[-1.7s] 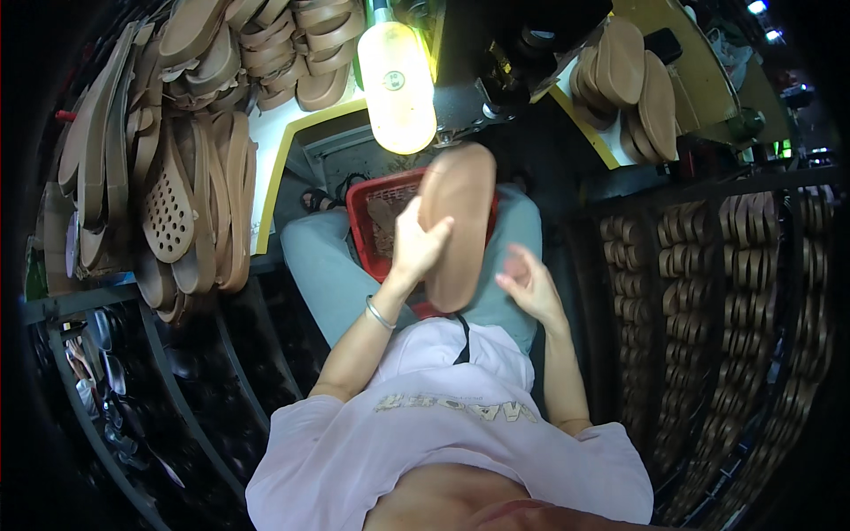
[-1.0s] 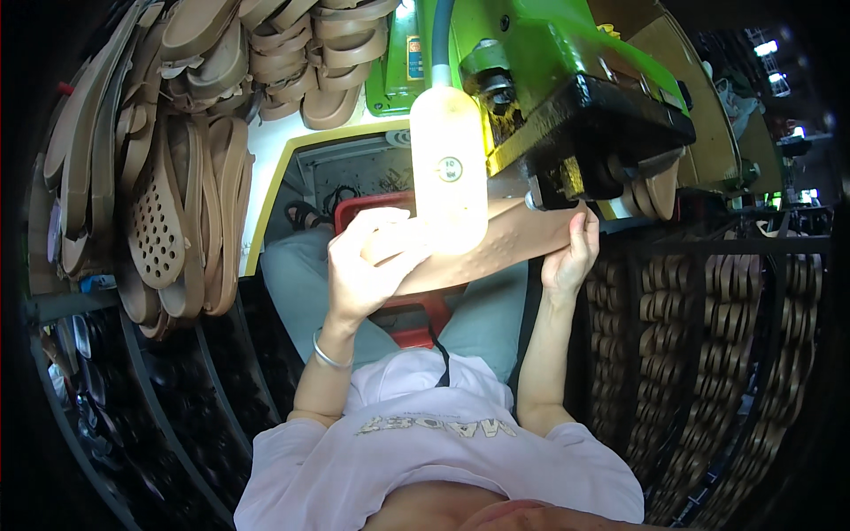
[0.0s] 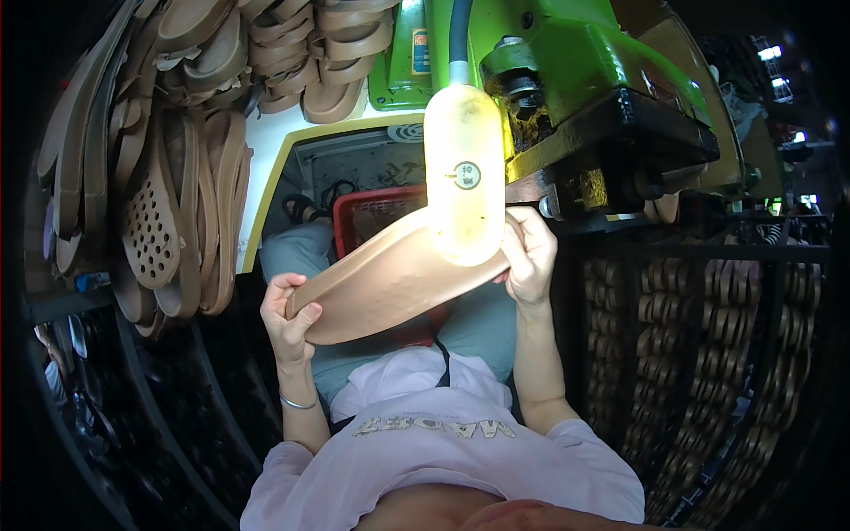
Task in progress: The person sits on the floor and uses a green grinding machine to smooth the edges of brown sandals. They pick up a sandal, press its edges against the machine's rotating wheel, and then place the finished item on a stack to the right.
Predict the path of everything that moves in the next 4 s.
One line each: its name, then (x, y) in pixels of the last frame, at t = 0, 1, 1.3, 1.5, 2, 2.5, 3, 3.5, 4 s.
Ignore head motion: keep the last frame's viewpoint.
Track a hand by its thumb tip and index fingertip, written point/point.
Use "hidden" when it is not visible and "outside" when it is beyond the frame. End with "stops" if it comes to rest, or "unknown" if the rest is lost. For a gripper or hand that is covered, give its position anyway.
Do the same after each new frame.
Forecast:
brown sandal sole: (398, 279) (422, 279) (472, 269) (475, 296) (483, 282) (475, 286) (503, 285) (559, 284) (545, 247)
left hand: (321, 306)/(304, 282) (366, 290)/(354, 271) (401, 292)/(395, 262) (448, 290)/(446, 263) (466, 261)/(462, 243) (451, 236)/(444, 216) (408, 254)/(400, 223) (445, 253)/(439, 231) (430, 244)/(423, 229)
right hand: (503, 224)/(494, 219) (531, 238)/(528, 226) (535, 250)/(539, 239) (493, 268)/(505, 256) (457, 321)/(458, 293) (467, 358)/(460, 335) (561, 308)/(569, 293) (611, 299)/(618, 285) (627, 205)/(625, 192)

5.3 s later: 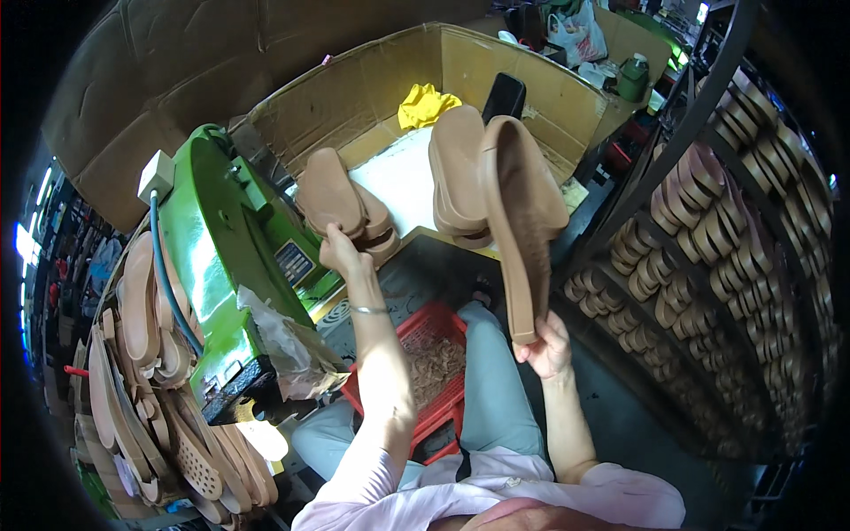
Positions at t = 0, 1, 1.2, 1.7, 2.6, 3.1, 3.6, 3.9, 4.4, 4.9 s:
brown sandal sole: (518, 223) (375, 228) (375, 228) (375, 228) (375, 228) (375, 228) (375, 228) (375, 228) hidden hidden
brown sandal sole: (329, 191) (419, 414) (418, 420) (428, 414) (409, 380) (356, 424) (374, 442) (394, 427) (430, 395) (387, 406)
left hand: (337, 222)/(339, 220) (397, 426)/(386, 402) (388, 403)/(380, 397) (369, 404)/(368, 400) (363, 417)/(353, 398) (311, 460)/(301, 438) (368, 494)/(357, 471) (378, 398)/(370, 383) (372, 414)/(351, 392) (339, 440)/(326, 425)
right hand: (544, 318)/(525, 306) (459, 434)/(450, 409) (456, 447)/(446, 426) (499, 455)/(492, 433) (461, 271)/(458, 257) (419, 335)/(419, 318) (371, 384)/(368, 372) (394, 390)/(398, 354) (518, 385)/(518, 366) (442, 323)/(441, 305)

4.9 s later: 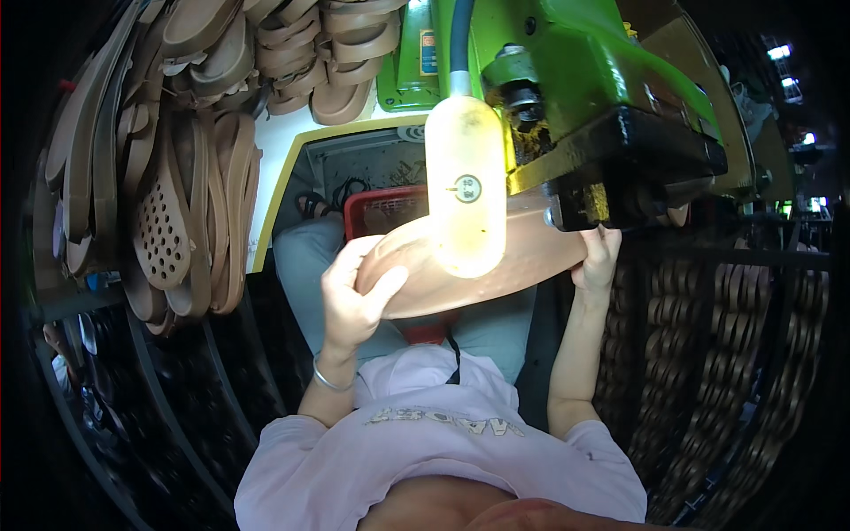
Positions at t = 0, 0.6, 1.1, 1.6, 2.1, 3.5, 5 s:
brown sandal sole: (478, 260) (530, 254) (445, 273) (419, 286) (444, 266) (424, 268) (461, 251)
left hand: (400, 271)/(390, 243) (462, 250)/(459, 230) (355, 275)/(355, 245) (320, 306)/(320, 284) (358, 266)/(362, 245) (391, 246)/(365, 233) (420, 275)/(412, 247)
right hand: (579, 217)/(576, 201) (631, 215)/(626, 202) (563, 223)/(560, 200) (522, 234)/(521, 213) (571, 223)/(562, 217) (527, 234)/(532, 203) (530, 242)/(541, 218)

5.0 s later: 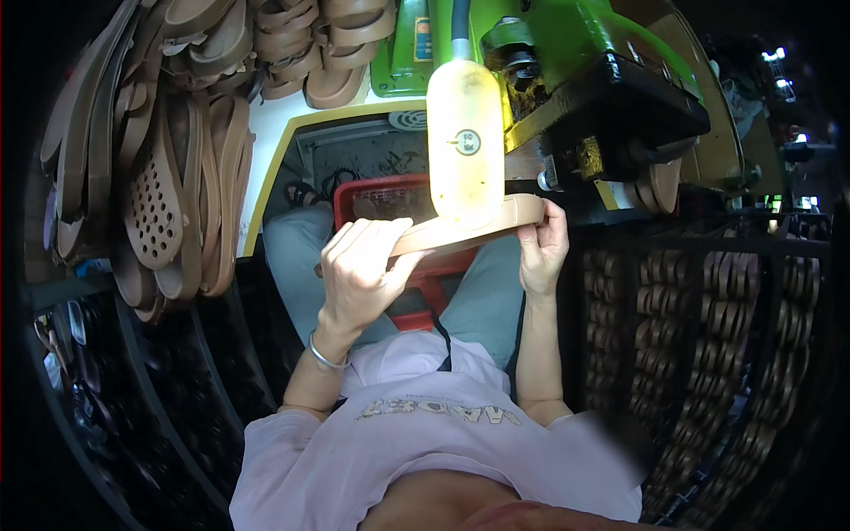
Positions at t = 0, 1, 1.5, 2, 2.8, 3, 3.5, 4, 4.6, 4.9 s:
brown sandal sole: (454, 231) (454, 239) (435, 267) (421, 269) (436, 287) (431, 285) (702, 165) (677, 152) stops
brown sandal sole: hidden hidden hidden hidden hidden hidden (543, 39) (543, 39) (568, 39) (568, 56)
left hand: (413, 254)/(406, 225) (426, 260)/(420, 232) (452, 236)/(448, 204) (402, 248)/(381, 225) (412, 236)/(401, 223) (388, 235)/(381, 221) (526, 250)/(525, 242) (422, 248)/(424, 247) (430, 265)/(431, 261) (436, 253)/(437, 251)
right hand: (522, 223)/(532, 201) (507, 229)/(515, 208) (503, 216)/(515, 200) (444, 218)/(467, 210) (460, 214)/(487, 215) (433, 217)/(464, 206) (711, 242)/(725, 245) (649, 178)/(666, 181) (551, 61)/(543, 71) (516, 90)/(545, 94)

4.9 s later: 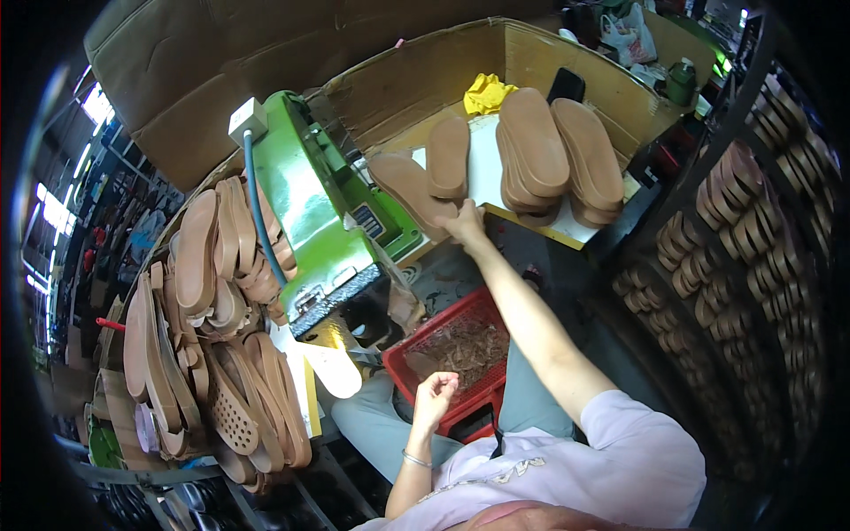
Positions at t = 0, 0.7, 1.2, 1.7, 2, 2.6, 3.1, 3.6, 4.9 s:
brown sandal sole: (413, 192) (444, 419) (431, 397) (443, 389) (438, 378) (452, 373) (407, 355) (350, 366) (366, 411)
left hand: (462, 376)/(464, 373) (476, 385)/(457, 358) (457, 343)/(443, 336) (433, 369)/(425, 362) (432, 371)/(425, 359) (438, 358)/(438, 354) (437, 369)/(434, 351) (425, 377)/(414, 358) (443, 353)/(434, 337)
right hand: (449, 210)/(474, 193) (483, 373)/(483, 334) (499, 443)/(491, 427) (554, 420)/(554, 402) (577, 377)/(582, 357) (596, 378)/(604, 356) (581, 273)/(584, 252) (537, 242)/(537, 224) (481, 406)/(482, 374)

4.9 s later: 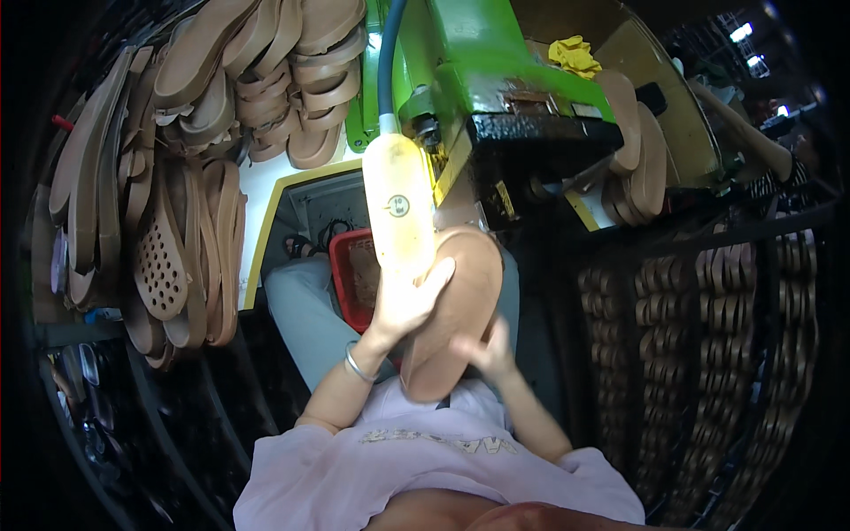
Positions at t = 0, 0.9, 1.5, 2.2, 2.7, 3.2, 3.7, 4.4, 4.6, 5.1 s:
brown sandal sole: (452, 313) (435, 283) (448, 292) (415, 293) (381, 311) (418, 298) (377, 310) (420, 293) (429, 290) (431, 296)
left hand: (446, 264)/(441, 243) (364, 291)/(357, 265) (383, 298)/(374, 282) (326, 290)/(329, 271) (295, 335)/(292, 315) (387, 277)/(386, 258) (329, 300)/(328, 280) (372, 329)/(364, 307) (370, 328)/(362, 307) (435, 293)/(418, 259)
right hand: (456, 337)/(465, 303) (527, 226)/(530, 216) (552, 236)/(551, 222) (523, 237)/(518, 232) (458, 260)/(458, 241) (523, 243)/(518, 239) (464, 263)/(461, 240) (487, 264)/(490, 241) (511, 258)/(510, 240) (469, 263)/(478, 244)

